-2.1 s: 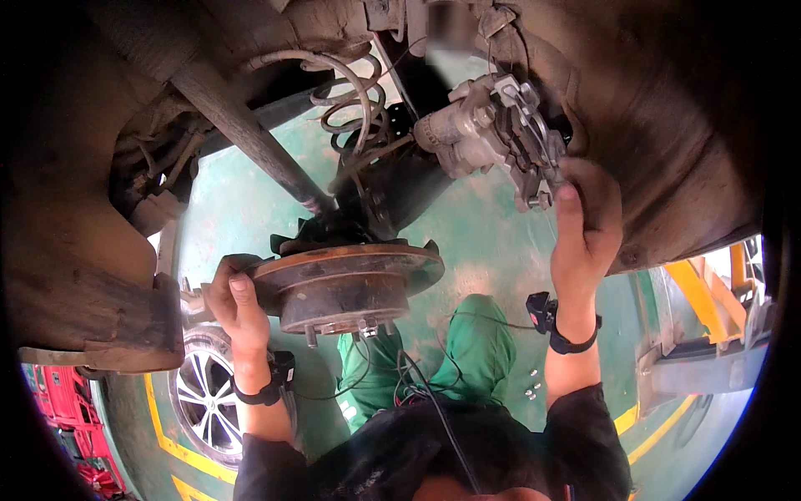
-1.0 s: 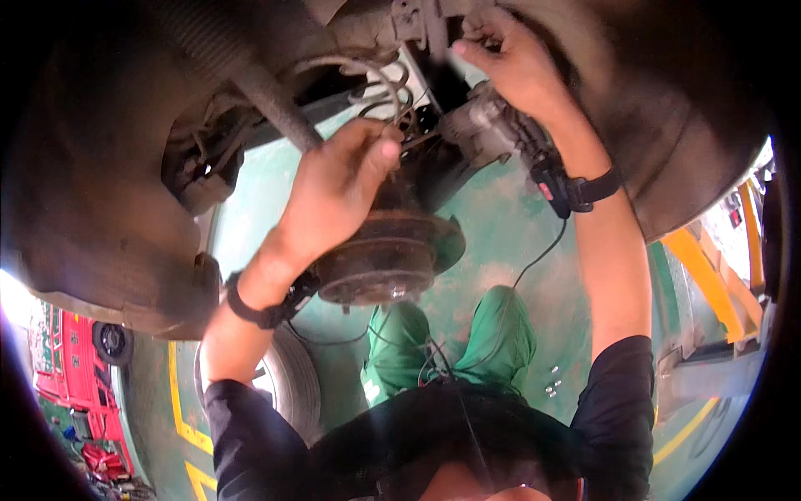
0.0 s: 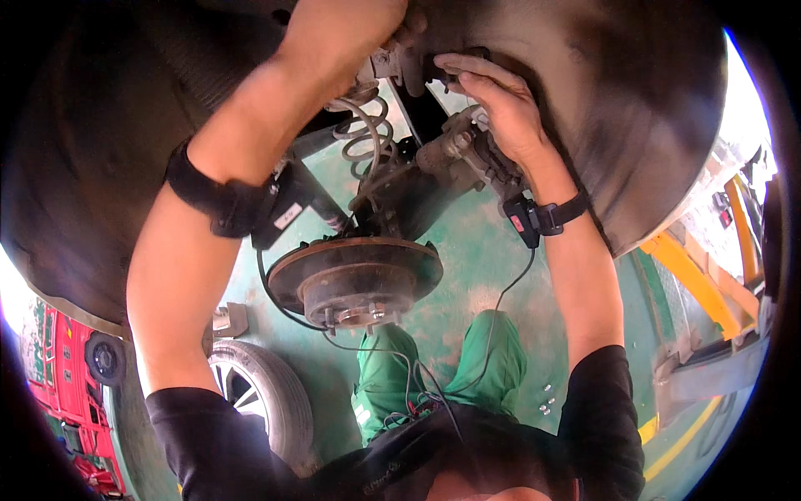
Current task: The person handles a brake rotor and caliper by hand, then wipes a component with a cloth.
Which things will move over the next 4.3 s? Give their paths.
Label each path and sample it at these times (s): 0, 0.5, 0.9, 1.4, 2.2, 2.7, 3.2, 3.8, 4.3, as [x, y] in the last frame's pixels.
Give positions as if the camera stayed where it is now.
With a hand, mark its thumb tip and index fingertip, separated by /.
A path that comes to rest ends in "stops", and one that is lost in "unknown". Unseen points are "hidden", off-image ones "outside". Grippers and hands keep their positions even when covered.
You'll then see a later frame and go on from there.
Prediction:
thin metal tie wire: [434, 79] [446, 94] [419, 96] [441, 83] [479, 71] [435, 50] [426, 58] [449, 89] [434, 101]
left hand: outside/[416, 3] [442, 99]/[425, 110] [426, 114]/[427, 119] [420, 122]/[415, 128] [475, 35]/[458, 17] [445, 133]/[424, 159] [400, 57]/[390, 54] [426, 141]/[418, 125] [410, 141]/[411, 126]
right hand: [467, 82]/[443, 73] [462, 93]/[440, 83] [423, 99]/[406, 85] [452, 28]/[451, 40] [441, 132]/[419, 111] [443, 67]/[443, 43] [442, 105]/[439, 98] [472, 105]/[472, 73] [434, 63]/[443, 53]

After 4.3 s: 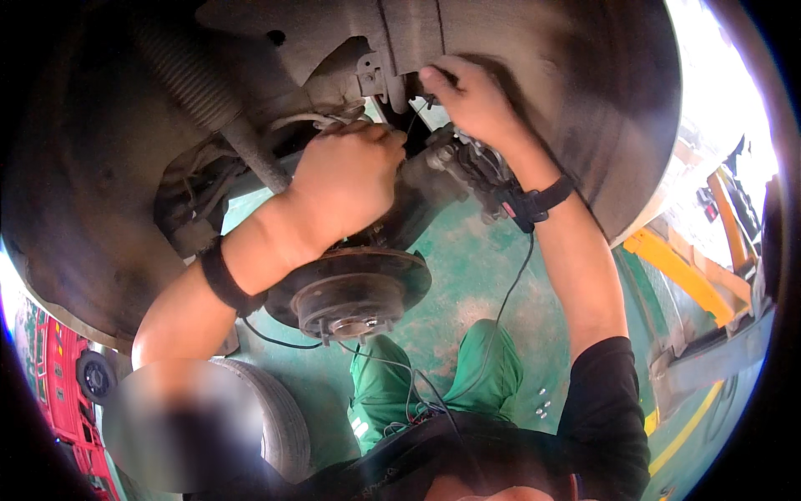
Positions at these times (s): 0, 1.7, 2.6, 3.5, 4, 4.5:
thin metal tie wire: [416, 115] [425, 74] [435, 97] [410, 123] [431, 111] [452, 99]
left hand: [394, 153]/[394, 139] [350, 66]/[355, 50] [369, 93]/[374, 81] [424, 67]/[419, 60] [424, 77]/[419, 78] [395, 109]/[400, 96]
right hand: [415, 79]/[423, 69] [450, 76]/[451, 67] [464, 68]/[455, 69] [448, 101]/[445, 90] [443, 104]/[445, 83] [463, 158]/[481, 133]

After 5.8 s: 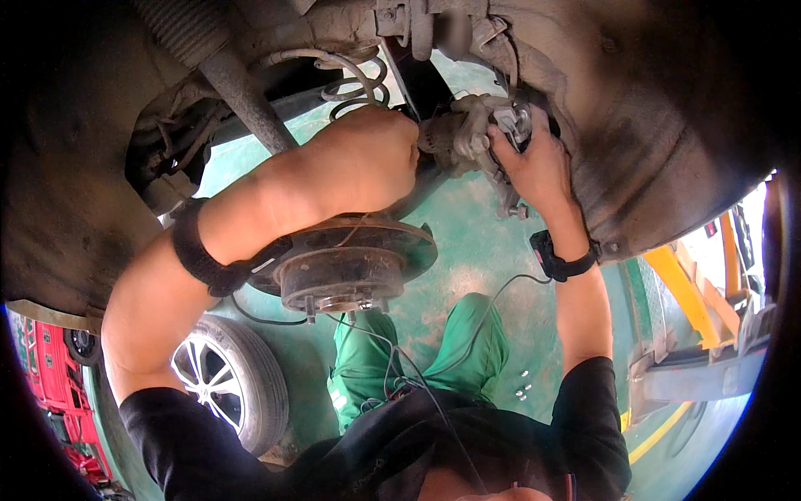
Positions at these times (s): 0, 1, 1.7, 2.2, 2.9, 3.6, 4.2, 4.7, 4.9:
grey metal brake caliper: [482, 140] [478, 165] [484, 178] [466, 200] stops
thin metal tie wire: [501, 78] [488, 108] [492, 119] [483, 113] [496, 116] [467, 89] hidden hidden hidden
left hand: [416, 151]/[397, 154] [505, 73]/[493, 88] [500, 78]/[507, 83] [468, 44]/[481, 55] [511, 80]/[509, 85] [472, 36]/[472, 42] [526, 49]/[518, 58] [513, 47]/[501, 39] [487, 74]/[482, 64]
right hand: [493, 130]/[519, 113] [467, 167]/[504, 133] [479, 181]/[508, 150] [459, 218]/[490, 171] stops

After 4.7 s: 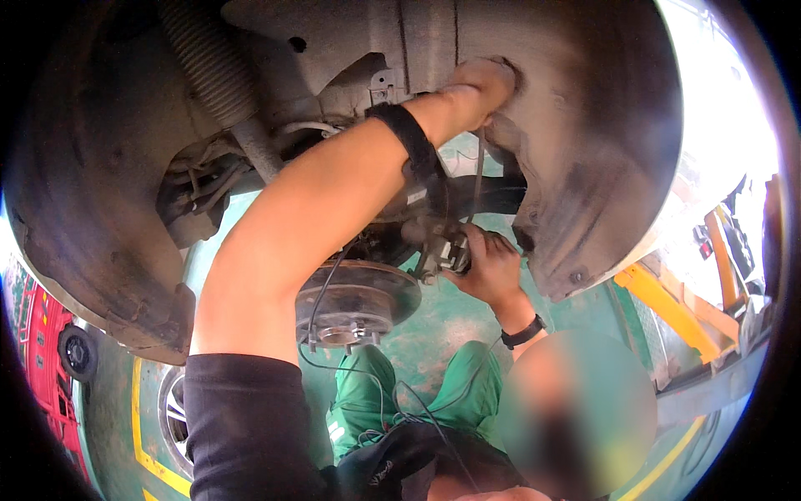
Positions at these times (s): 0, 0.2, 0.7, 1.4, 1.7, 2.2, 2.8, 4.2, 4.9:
thin metal tie wire: hidden hidden [452, 114] [435, 127] [446, 122] hidden hidden hidden hidden
left hand: [487, 114]/[477, 109] [465, 140]/[462, 132] [434, 105]/[409, 102] [426, 138]/[425, 138] [437, 136]/[437, 133] [489, 144]/[471, 103] [503, 129]/[477, 129] [474, 107]/[467, 113] [442, 135]/[428, 158]

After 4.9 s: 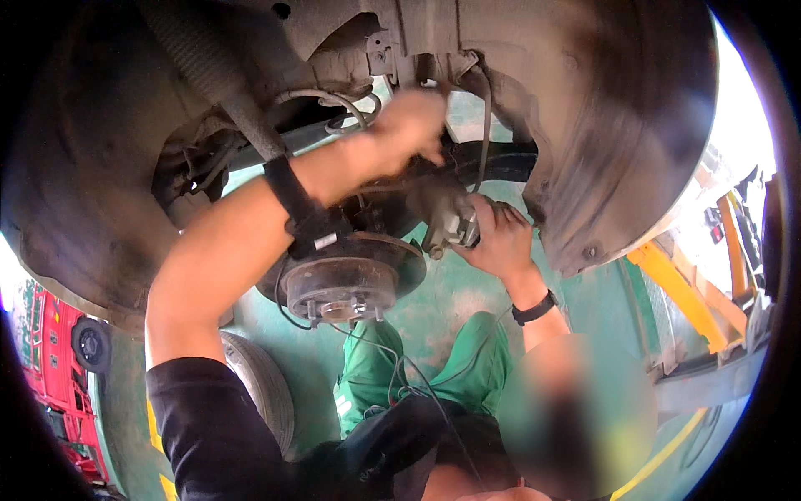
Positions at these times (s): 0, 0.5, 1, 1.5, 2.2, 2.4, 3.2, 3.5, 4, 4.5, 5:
grey metal brake caliper: [448, 218] [451, 221] [451, 221] [460, 238] [453, 224] stops
thin metal tie wire: hidden [421, 115] [411, 121] [424, 84] [443, 32] [427, 35] [437, 69] [440, 67] [453, 63] [461, 17] hidden
left hand: [445, 96]/[431, 121] [394, 31]/[389, 25] [413, 91]/[415, 97] [501, 157]/[481, 150] [406, 63]/[400, 46] [373, 67]/[378, 46] [435, 95]/[438, 87] [441, 83]/[444, 75] [452, 87]/[450, 84] [445, 27]/[453, 36] [338, 9]/[345, 25]

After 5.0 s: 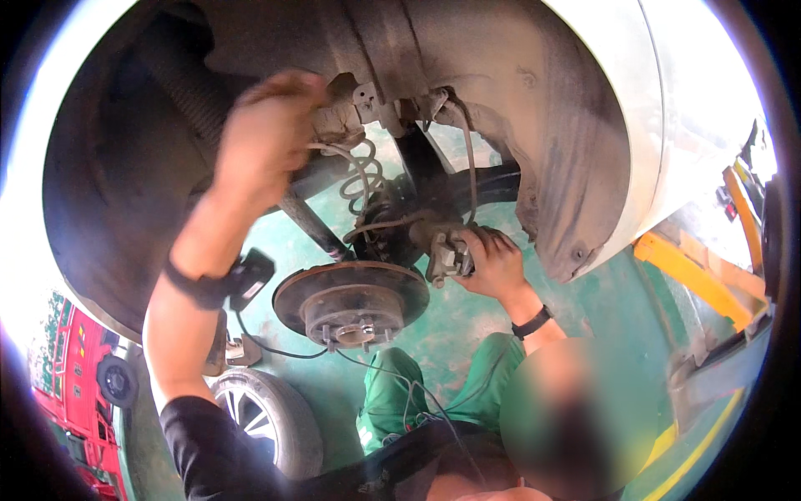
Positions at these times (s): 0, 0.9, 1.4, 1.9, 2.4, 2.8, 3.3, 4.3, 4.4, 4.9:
left hand: [310, 81]/[318, 93] [251, 376]/[242, 373] [299, 300]/[295, 282] [310, 307]/[302, 299] [294, 308]/[295, 301] [293, 310]/[288, 304] [298, 310]/[285, 302] [315, 323]/[306, 303] [314, 321]/[305, 298] [292, 295]/[295, 261]
right hand: [455, 267]/[464, 229] [462, 266]/[465, 229] [470, 262]/[469, 227] [464, 254]/[467, 212] [460, 252]/[459, 209] [458, 258]/[459, 214] [455, 259]/[455, 215] [457, 258]/[468, 220] [458, 258]/[468, 219] [446, 258]/[455, 217]

